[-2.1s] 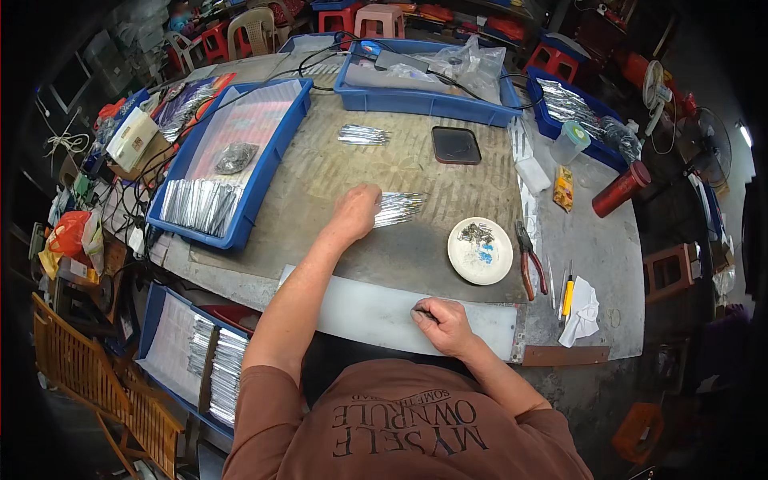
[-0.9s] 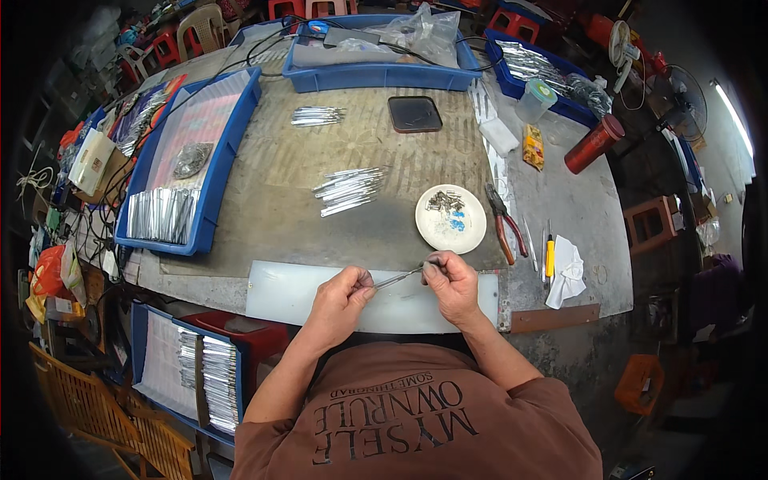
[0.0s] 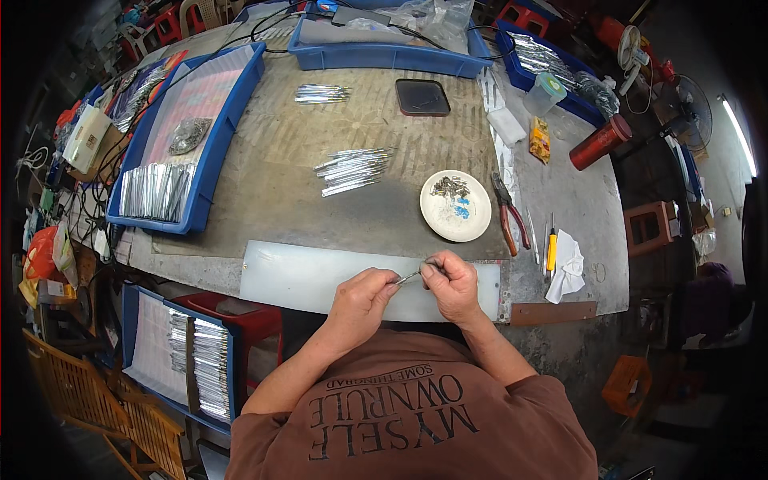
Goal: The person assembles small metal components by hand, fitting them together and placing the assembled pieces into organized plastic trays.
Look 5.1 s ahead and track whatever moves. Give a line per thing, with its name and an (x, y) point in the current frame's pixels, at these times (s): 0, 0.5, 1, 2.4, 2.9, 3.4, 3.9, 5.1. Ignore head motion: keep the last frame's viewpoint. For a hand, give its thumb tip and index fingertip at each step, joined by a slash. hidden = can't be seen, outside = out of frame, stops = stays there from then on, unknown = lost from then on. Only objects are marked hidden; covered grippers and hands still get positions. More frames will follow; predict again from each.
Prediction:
thin silver metal rod: (398, 282) (401, 283) (394, 283) (395, 289) (395, 290) (398, 289) (408, 289) (409, 298)
small dark gripping pad: (432, 265) (432, 265) (472, 204) (465, 228) (463, 234) (465, 238) (445, 273) (435, 287)
left hand: (395, 285)/(395, 278) (398, 286)/(398, 281) (389, 287)/(390, 282) (389, 294)/(390, 287) (391, 295)/(391, 288) (392, 295)/(393, 288) (403, 294)/(403, 287) (404, 303)/(405, 296)
right hand: (420, 268)/(425, 269) (421, 269)/(426, 270) (474, 211)/(473, 202) (482, 239)/(469, 229) (473, 246)/(465, 233) (466, 247)/(468, 236) (443, 282)/(444, 270) (435, 298)/(430, 284)

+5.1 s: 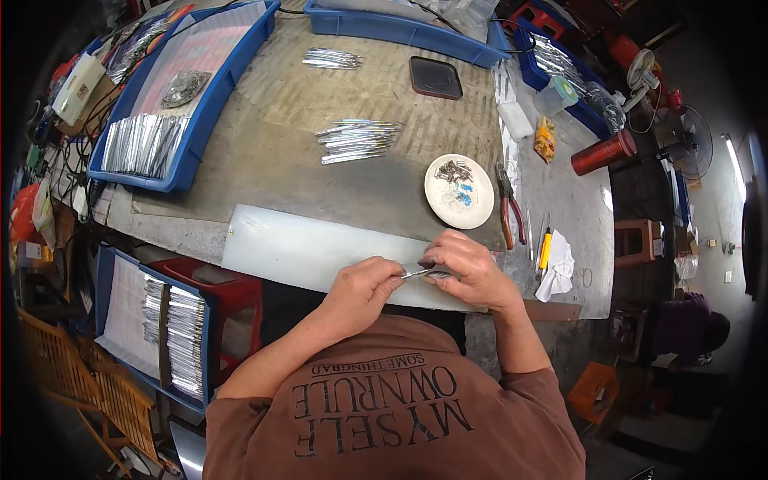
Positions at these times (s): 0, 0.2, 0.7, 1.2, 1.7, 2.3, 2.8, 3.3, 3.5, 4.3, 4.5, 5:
left hand: (399, 280)/(400, 273) (400, 277)/(400, 272) (403, 279)/(402, 271) (400, 273)/(402, 269) (399, 271)/(400, 266) (399, 273)/(400, 267) (401, 277)/(401, 272) (405, 280)/(408, 289) (407, 286)/(411, 295) (401, 275)/(402, 269) stops
right hand: (431, 278)/(429, 263) (424, 278)/(428, 262) (418, 274)/(431, 264) (416, 274)/(426, 259) (416, 272)/(428, 265) (414, 273)/(424, 267) (416, 276)/(430, 272) (423, 286)/(430, 273) (422, 290)/(434, 279) (418, 264)/(430, 266) (427, 256)/(431, 262) (416, 265)/(428, 264)

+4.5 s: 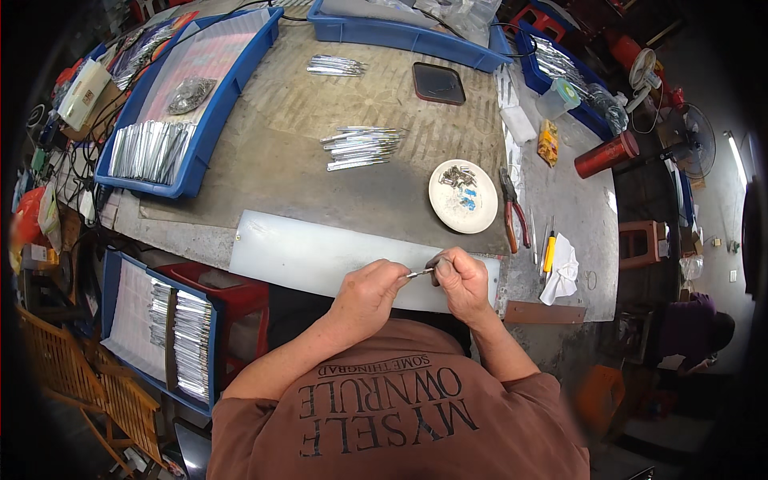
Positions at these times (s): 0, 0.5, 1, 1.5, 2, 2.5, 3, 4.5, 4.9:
small dark gripping pad: (436, 263) (436, 269) (435, 281) (436, 284) (445, 269) (445, 270) (445, 271) (436, 277) (434, 274)
left hand: (403, 280)/(403, 275) (404, 283)/(402, 277) (407, 291)/(414, 297) (408, 294)/(408, 294) stops
right hand: (431, 265)/(436, 270) (421, 274)/(433, 273) (424, 285)/(432, 280) (419, 287)/(431, 282) (437, 270)/(441, 268) (435, 274)/(441, 269) (435, 274)/(442, 270) (422, 279)/(431, 278) (421, 280)/(425, 272)

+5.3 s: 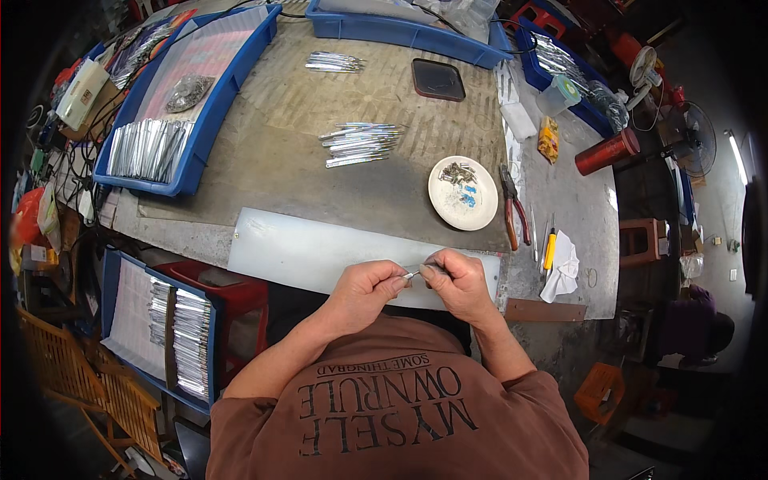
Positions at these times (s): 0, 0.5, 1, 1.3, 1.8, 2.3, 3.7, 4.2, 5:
thin silver metal rod: (407, 277) (403, 274) (400, 274) (404, 276) (405, 277) (406, 325) hidden hidden hidden
small dark gripping pad: (434, 268) (466, 245) (461, 224) (438, 263) (439, 263) (465, 252) (452, 262) stops
left hand: (405, 280)/(407, 284) (400, 278)/(403, 284) (397, 279)/(400, 283) (401, 280)/(404, 284) (402, 280)/(406, 285) (390, 323)/(397, 316) outside unknown
right hand: (422, 271)/(428, 268) (455, 248)/(456, 249) (458, 226)/(465, 226) (424, 268)/(430, 261) (427, 267)/(434, 261) (452, 252)/(456, 254) (443, 263)/(446, 265) stops

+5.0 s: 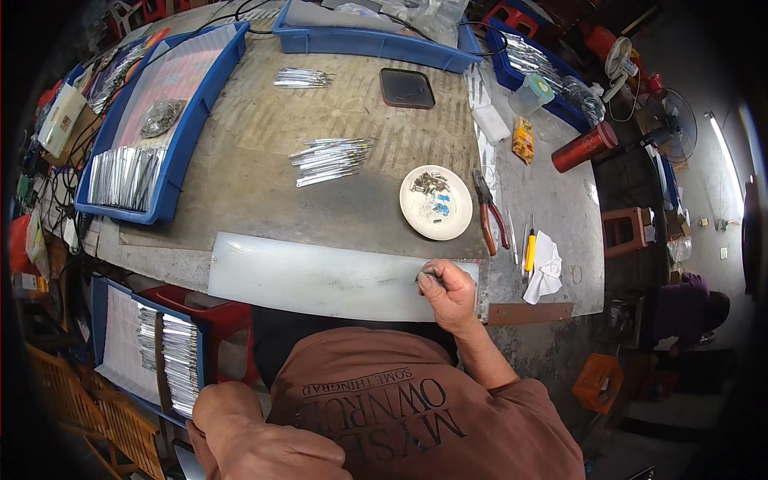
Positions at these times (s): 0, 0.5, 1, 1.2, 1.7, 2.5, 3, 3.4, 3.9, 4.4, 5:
thin silver metal rod: hidden hidden (375, 306) (378, 304) (381, 304) (383, 292) (383, 285) (382, 275) (384, 274) (343, 279) (350, 286)
small dark gripping pad: (428, 274) (432, 276) (429, 297) (427, 294) (422, 291) (423, 280) (418, 275) (414, 261) (414, 259) (449, 255) (473, 236)
left hand: outside (348, 474)/(356, 461) (371, 311)/(376, 309) (374, 309)/(379, 307) (377, 309)/(381, 306) (381, 295)/(380, 291) (379, 290)/(381, 283) (380, 280)/(379, 276) (381, 278)/(381, 272) (338, 283)/(341, 281) (344, 291)/(348, 289)
right hand: (419, 277)/(423, 279) (424, 278)/(427, 279) (415, 296)/(422, 295) (410, 296)/(419, 293) (407, 294)/(415, 290) (406, 278)/(417, 280) (402, 272)/(414, 275) (402, 266)/(412, 267) (402, 262)/(410, 260) (442, 257)/(440, 254) (466, 238)/(468, 234)

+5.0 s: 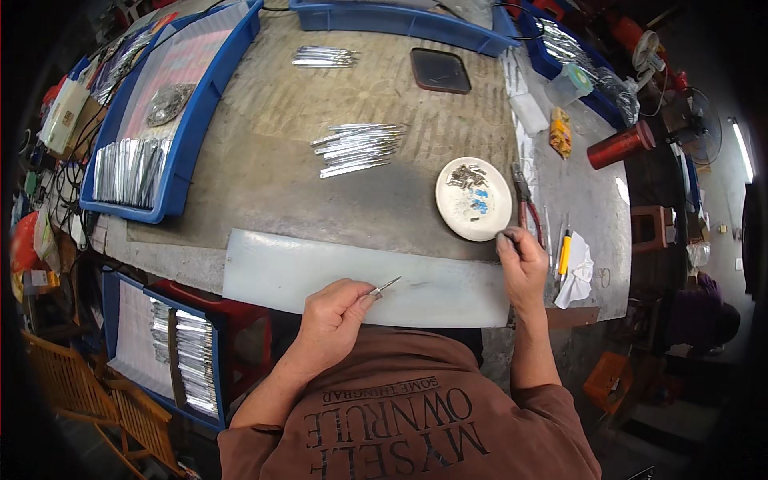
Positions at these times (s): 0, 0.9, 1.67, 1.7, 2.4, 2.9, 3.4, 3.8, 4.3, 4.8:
thin silver metal rod: (376, 292) (388, 291) (392, 295) (392, 293) (412, 291) (410, 297) (413, 298) (427, 293) (430, 290) (422, 291)
small dark gripping pad: (509, 236) (469, 211) (475, 212) (477, 213) (458, 272) (448, 285) (441, 289) (453, 280) (447, 278) (444, 282)
left hand: (369, 298)/(374, 294) (382, 296)/(387, 294) (386, 301)/(390, 299) (387, 299)/(391, 297) (407, 295)/(407, 291) (403, 303)/(403, 296) (410, 304)/(409, 299) (416, 301)/(416, 293) stops
right hand: (502, 238)/(503, 234) (477, 218)/(478, 215) (474, 222)/(480, 217) (475, 222)/(480, 216) (451, 282)/(451, 271) (445, 294)/(446, 282) (441, 298)/(439, 287) (440, 288)/(452, 283) (436, 287)/(452, 282) (431, 290)/(444, 283)

